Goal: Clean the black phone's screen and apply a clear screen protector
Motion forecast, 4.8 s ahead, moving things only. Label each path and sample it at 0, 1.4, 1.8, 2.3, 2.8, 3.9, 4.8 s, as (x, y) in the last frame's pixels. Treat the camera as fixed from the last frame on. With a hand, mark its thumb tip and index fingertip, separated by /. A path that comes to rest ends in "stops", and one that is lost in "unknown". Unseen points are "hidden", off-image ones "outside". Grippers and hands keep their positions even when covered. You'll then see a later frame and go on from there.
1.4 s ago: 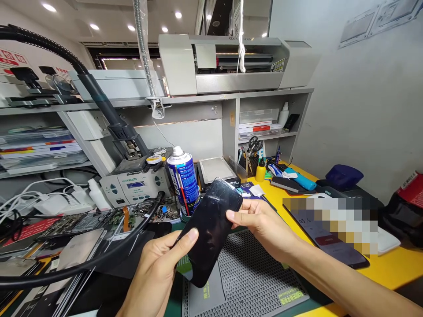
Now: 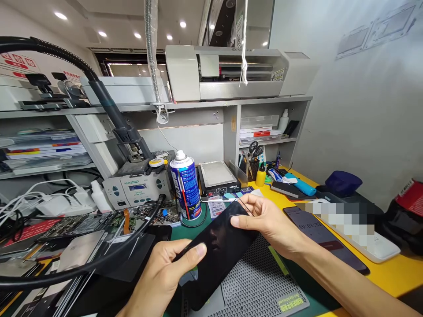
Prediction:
black phone: (215, 253) (224, 271) (227, 289) (229, 297) (230, 307) (230, 298) (214, 220)
clear screen protector: (216, 251) (226, 269) (228, 289) (232, 296) (233, 306) (233, 297) (214, 220)
left hand: (208, 244)/(208, 269) (212, 256)/(199, 285) (221, 269)/(216, 299) (219, 276)/(209, 304) (222, 277)/(215, 280) (213, 251)/(207, 272) (214, 238)/(218, 221)
right hand: (233, 219)/(239, 214) (227, 248)/(226, 230) (224, 244)/(247, 262) (223, 247)/(248, 265) (231, 285)/(246, 287) (232, 278)/(249, 274) (234, 220)/(237, 214)

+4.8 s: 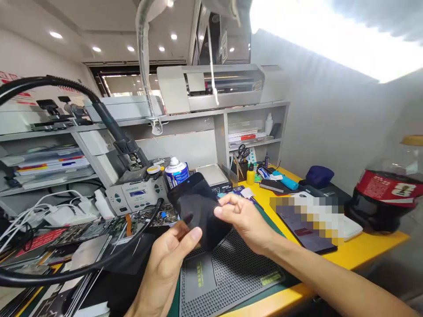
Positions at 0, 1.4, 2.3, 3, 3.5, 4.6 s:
black phone: (202, 212) (189, 248) (193, 245) (191, 249) (185, 243) (203, 260)
clear screen protector: (202, 212) (189, 248) (193, 245) (191, 250) (184, 245) (203, 261)
white cleaning wipe: (247, 192) (241, 184) (202, 215) (201, 231) (201, 265) (194, 236)
left hand: (201, 225)/(206, 214) (193, 236)/(197, 228) (196, 243)/(207, 231) (192, 238)/(202, 226) (187, 232)/(193, 228) (206, 254)/(204, 266)
right hand: (216, 210)/(222, 207) (240, 180)/(245, 186) (201, 212)/(209, 224) (201, 230)/(216, 237) (196, 268)/(219, 268) (190, 239)/(200, 220)

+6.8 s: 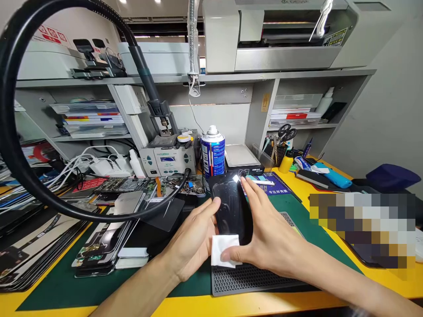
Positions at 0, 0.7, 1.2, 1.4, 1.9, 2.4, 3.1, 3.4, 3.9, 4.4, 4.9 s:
black phone: (230, 216) (229, 215) (242, 233) (244, 236) (250, 246) (240, 234) (230, 222) (230, 222) (230, 223) (230, 223) (251, 246)
clear screen protector: (230, 217) (229, 217) (242, 234) (245, 238) (250, 247) (240, 235) (230, 224) (231, 224) (230, 225) (230, 223) (252, 246)
white cleaning wipe: (225, 250) (248, 248) (255, 206) (257, 198) (246, 200) (276, 187) (288, 176) (284, 181) stops
left hand: (224, 197)/(233, 194) (220, 196)/(229, 191) (238, 209)/(242, 198) unknown
right hand: (225, 253)/(241, 179) (245, 255)/(242, 196) (250, 207)/(247, 197) (252, 198)/(247, 195) (240, 200)/(244, 200) (265, 184)/(267, 191) (281, 173)/(283, 175) (282, 175)/(285, 176) (272, 190)/(271, 193) (250, 277)/(247, 223) (304, 287)/(256, 228)

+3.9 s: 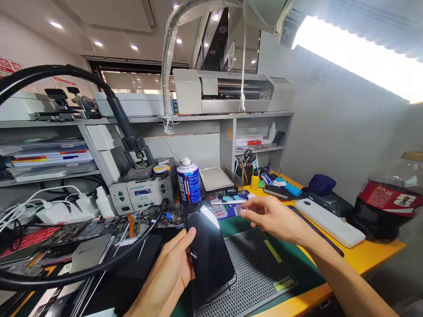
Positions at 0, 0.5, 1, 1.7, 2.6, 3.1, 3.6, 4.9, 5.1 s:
black phone: (208, 249) (208, 249) (229, 269) (227, 269) (227, 268) (227, 267) (228, 267) (240, 263) (240, 263)
clear screen protector: (208, 252) (208, 249) (230, 268) (230, 269) (231, 266) (231, 265) (234, 264) (246, 261) (246, 261)
left hand: (197, 230)/(197, 223) (199, 242)/(206, 231) (188, 299)/(186, 253) (195, 300)/(206, 251) (195, 299)/(208, 262) (195, 299)/(209, 261) (209, 294)/(215, 251) (228, 287)/(225, 241) (229, 286)/(225, 241)
right hand: (240, 209)/(242, 211) (230, 303)/(225, 246) (273, 296)/(232, 249) (268, 286)/(233, 243) (270, 273)/(245, 260) (269, 274)/(244, 259) (269, 274)/(244, 258) (268, 274)/(250, 259) (268, 274)/(250, 259)

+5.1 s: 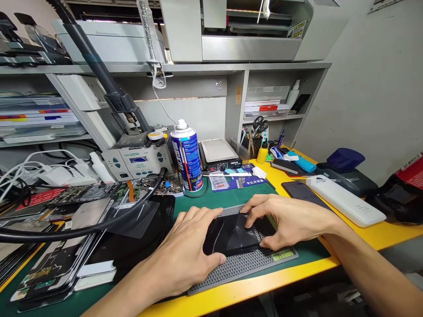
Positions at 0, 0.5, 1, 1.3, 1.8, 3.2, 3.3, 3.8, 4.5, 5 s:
left hand: (224, 254)/(224, 212) (222, 255)/(221, 212) (222, 257)/(220, 211) (222, 256)/(219, 210) (222, 256)/(218, 209) (228, 248)/(218, 210) (219, 263)/(218, 208) (218, 254)/(216, 205) (211, 254)/(211, 205) (211, 254)/(210, 204)
right hand: (267, 247)/(248, 231) (268, 247)/(250, 232) (270, 247)/(252, 233) (270, 246)/(255, 233) (271, 246)/(260, 233) (278, 249)/(265, 232) (276, 249)/(264, 232) (271, 246)/(264, 232) stops

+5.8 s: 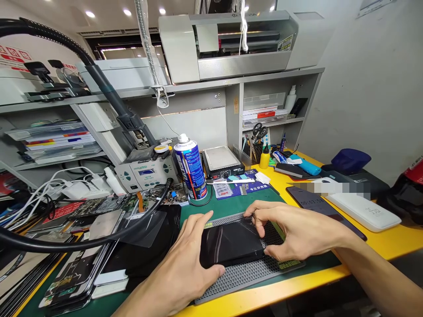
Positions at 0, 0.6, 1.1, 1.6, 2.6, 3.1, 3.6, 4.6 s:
black phone: (238, 242) (237, 242) (237, 242) (236, 242) (232, 244) (230, 248) (229, 256) (246, 243)
clear screen protector: (245, 239) (245, 238) (245, 238) (244, 239) (240, 236) (236, 238) (248, 205) (251, 187)
left hand: (214, 263)/(212, 214) (215, 263)/(212, 214) (215, 262)/(212, 213) (214, 263)/(213, 214) (212, 252)/(212, 210) (210, 257)/(213, 212) (211, 299)/(213, 228) (237, 276)/(246, 229)
right hand: (274, 250)/(269, 238) (273, 250)/(268, 238) (274, 250)/(269, 238) (275, 251)/(270, 238) (261, 254)/(244, 222) (255, 253)/(233, 225) (265, 216)/(256, 195) (268, 202)/(263, 172)

